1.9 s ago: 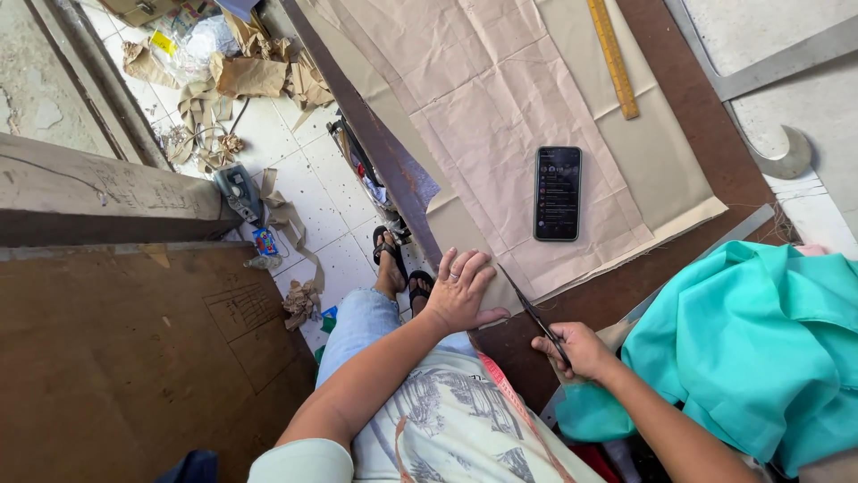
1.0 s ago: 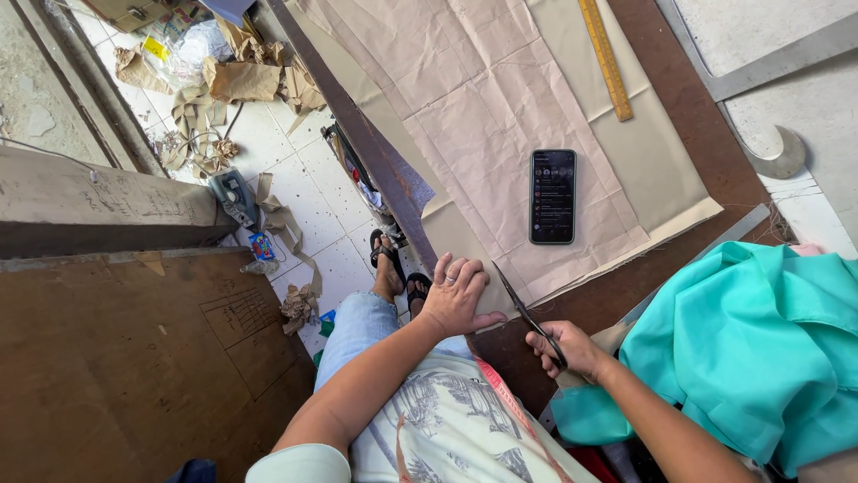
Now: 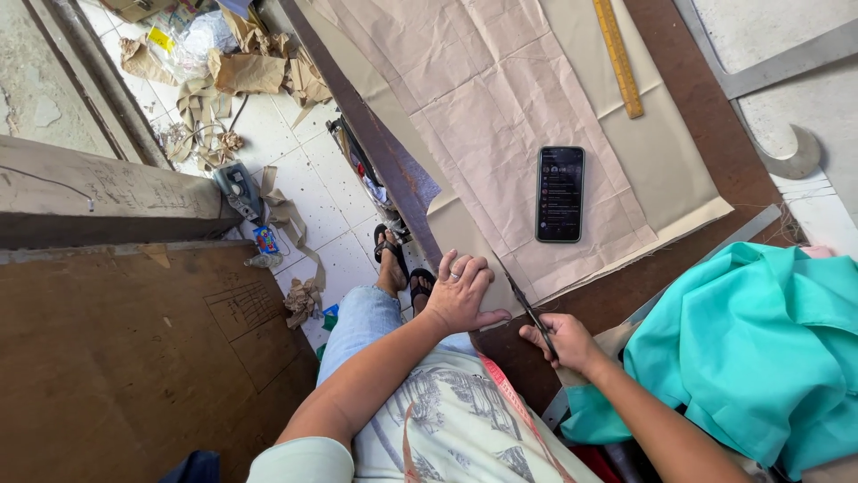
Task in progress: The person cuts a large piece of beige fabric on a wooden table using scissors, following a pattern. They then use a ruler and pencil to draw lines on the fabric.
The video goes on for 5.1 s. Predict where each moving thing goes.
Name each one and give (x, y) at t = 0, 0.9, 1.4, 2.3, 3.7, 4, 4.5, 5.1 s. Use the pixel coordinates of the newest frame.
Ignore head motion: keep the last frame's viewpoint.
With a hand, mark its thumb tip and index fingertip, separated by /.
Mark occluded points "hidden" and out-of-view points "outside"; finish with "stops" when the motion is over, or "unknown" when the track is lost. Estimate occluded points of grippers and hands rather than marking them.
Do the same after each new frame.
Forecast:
black-handled scissors: (531, 313) (522, 298) (512, 281) (514, 290) (515, 298) (516, 292) (514, 289) (512, 284)
left hand: (510, 315)/(488, 282) (510, 316)/(490, 281) (511, 316)/(491, 280) (552, 220)/(557, 190) (468, 218)/(466, 188) (473, 233)/(467, 187) (474, 238)/(465, 187) (471, 244)/(461, 190)
right hand: (518, 328)/(539, 347) (508, 311)/(528, 329) (500, 295)/(519, 312) (499, 301)/(520, 320) (501, 318)/(521, 332) (502, 312)/(525, 327) (503, 308)/(521, 323) (503, 298)/(518, 321)

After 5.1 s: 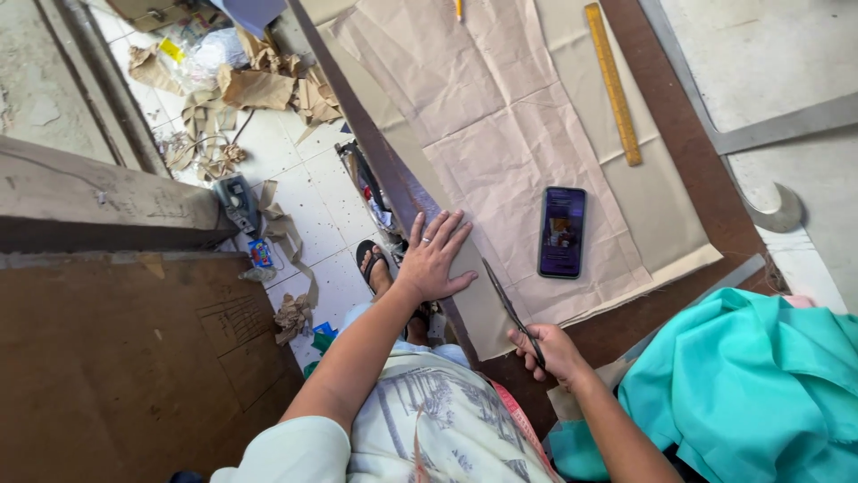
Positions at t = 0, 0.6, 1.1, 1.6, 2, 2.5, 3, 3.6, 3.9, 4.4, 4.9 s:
black-handled scissors: (515, 317) (501, 296) (496, 284) (484, 264) (474, 246) (463, 225) (455, 209) (439, 178) (434, 174) (426, 157) (416, 129)
left hand: (478, 275)/(471, 224) (477, 278)/(459, 228) (475, 280)/(456, 234) (472, 279)/(456, 234) (470, 278)/(456, 235) (464, 278)/(457, 238) (456, 279)/(456, 239) (405, 171)/(389, 148) (407, 156)/(379, 116) stops
right hand: (507, 330)/(519, 354) (490, 309)/(504, 329) (483, 291)/(498, 314) (469, 273)/(485, 295) (463, 256)/(479, 281) (453, 237)/(470, 260) (442, 218)/(459, 241) (431, 182)/(447, 215) (422, 183)/(440, 207) (416, 164)/(433, 191) (411, 132)/(430, 164)

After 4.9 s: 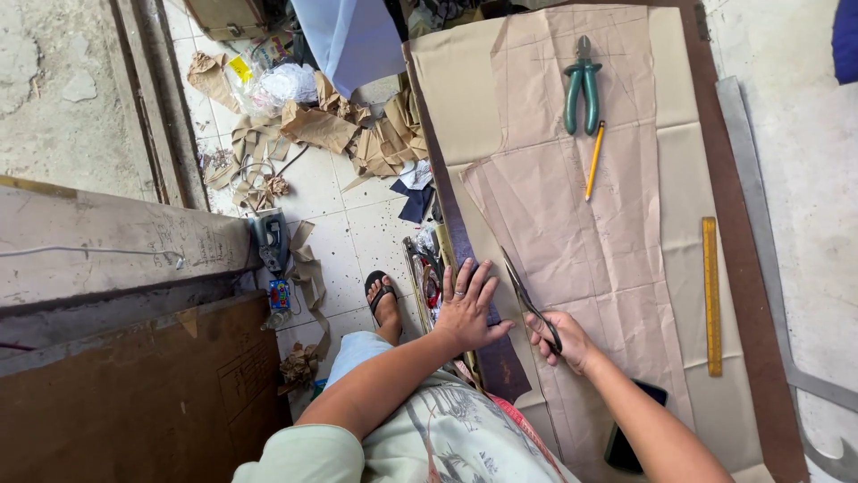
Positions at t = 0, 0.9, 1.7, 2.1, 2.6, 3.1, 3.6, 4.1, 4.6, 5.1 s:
black-handled scissors: (528, 303) (514, 260) (500, 234) (494, 223) (482, 207) (474, 193) (521, 371) (511, 460) (486, 418) (475, 412)
long narrow beige fabric strip: (491, 262) (491, 262) (491, 262) (491, 262) (491, 262) (491, 262) (469, 247) (485, 282) (481, 289) (471, 284)
left hand: (513, 326)/(497, 280) (512, 322)/(496, 273) (512, 322)/(496, 269) (511, 321)/(497, 268) (509, 319)/(495, 270) (508, 321)/(496, 270) (508, 317)/(487, 274) (527, 385)/(533, 372) (509, 378)/(516, 369) (490, 346)/(497, 336)
right hand: (526, 310)/(533, 340) (513, 267)/(522, 296) (496, 240)/(509, 268) (488, 229)/(503, 257) (477, 211)/(492, 239) (466, 201)/(484, 220) (508, 392)/(512, 408) (506, 465)/outside (480, 410)/(452, 417) (453, 405)/(435, 421)

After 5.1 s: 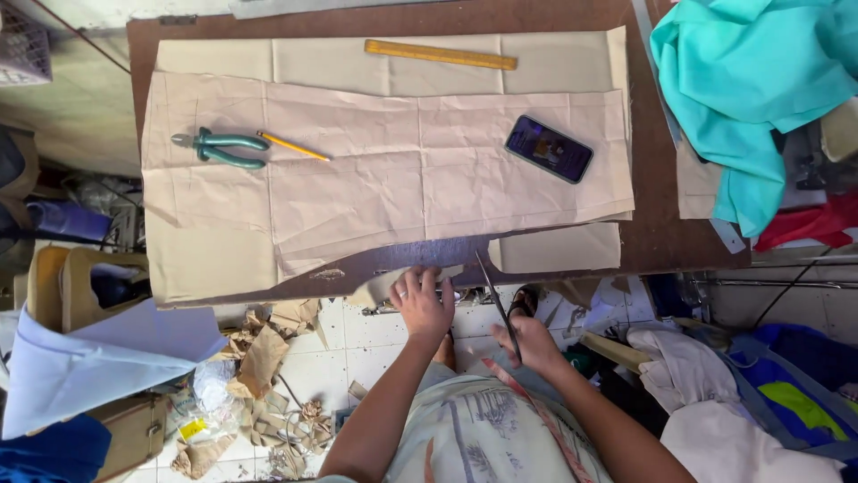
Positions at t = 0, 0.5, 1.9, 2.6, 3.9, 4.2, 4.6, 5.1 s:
black-handled scissors: (500, 309) (606, 315) (684, 206) (684, 209) (684, 209) (681, 213) (668, 209) (653, 279)
black smartphone: (548, 149) (548, 149) (548, 149) (547, 150) (581, 132) stops
rectangular beige fabric offcut: (556, 250) (582, 253) (726, 151) stops
left hand: (446, 281)/(438, 273) (538, 268)/(543, 256) (626, 216)/(636, 204) (545, 206)/(527, 178) (554, 185)/(547, 176) (600, 212)/(607, 204) (614, 210)/(618, 197) (617, 209)/(627, 154)
right hand: (489, 328)/(503, 346) (586, 338)/(581, 344) (678, 237)/(688, 230) (564, 180)/(600, 126) (609, 213)/(641, 191) (688, 239)/(700, 234) (670, 238)/(682, 227) (641, 299)/(662, 310)

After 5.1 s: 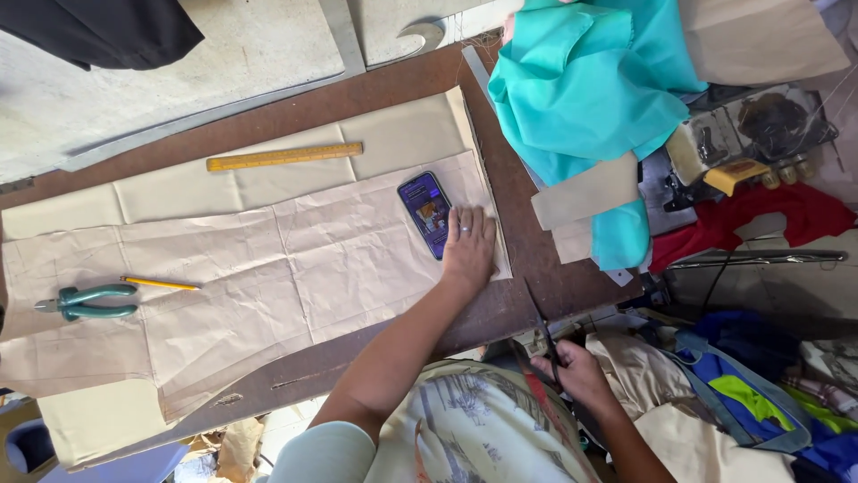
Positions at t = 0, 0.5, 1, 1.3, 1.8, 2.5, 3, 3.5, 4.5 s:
black-handled scissors: (546, 333) (521, 321) (524, 318) (522, 318) (521, 314) (518, 301) (515, 290) (510, 275) (501, 252)
left hand: (495, 270)/(491, 215) (498, 273)/(492, 214) (497, 273)/(493, 220) (497, 273)/(493, 219) (497, 273)/(493, 219) (497, 274)/(491, 218) (497, 274)/(484, 213) (497, 274)/(478, 211) (480, 225)/(473, 191)
right hand: (534, 360)/(555, 369) (508, 342)/(521, 358) (513, 340)/(525, 359) (510, 342)/(524, 358) (508, 342)/(525, 360) (504, 328)/(522, 345) (500, 316)/(515, 333) (495, 300)/(509, 317) (484, 271)/(500, 292)

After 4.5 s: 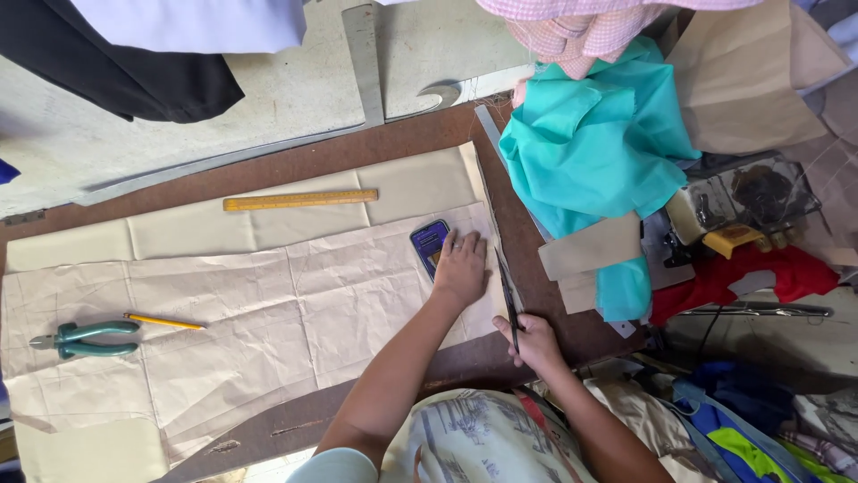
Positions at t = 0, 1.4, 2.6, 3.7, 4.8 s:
black-handled scissors: (509, 301) (502, 268) (503, 255) (546, 177) (529, 186)
left hand: (490, 275)/(484, 241) (491, 274)/(479, 209) (491, 274)/(480, 210) (503, 234)/(493, 209) (494, 234)/(488, 211)
right hand: (494, 320)/(509, 341) (487, 284)/(501, 306) (487, 261)/(500, 287) (564, 194)/(583, 176) (551, 200)/(571, 186)

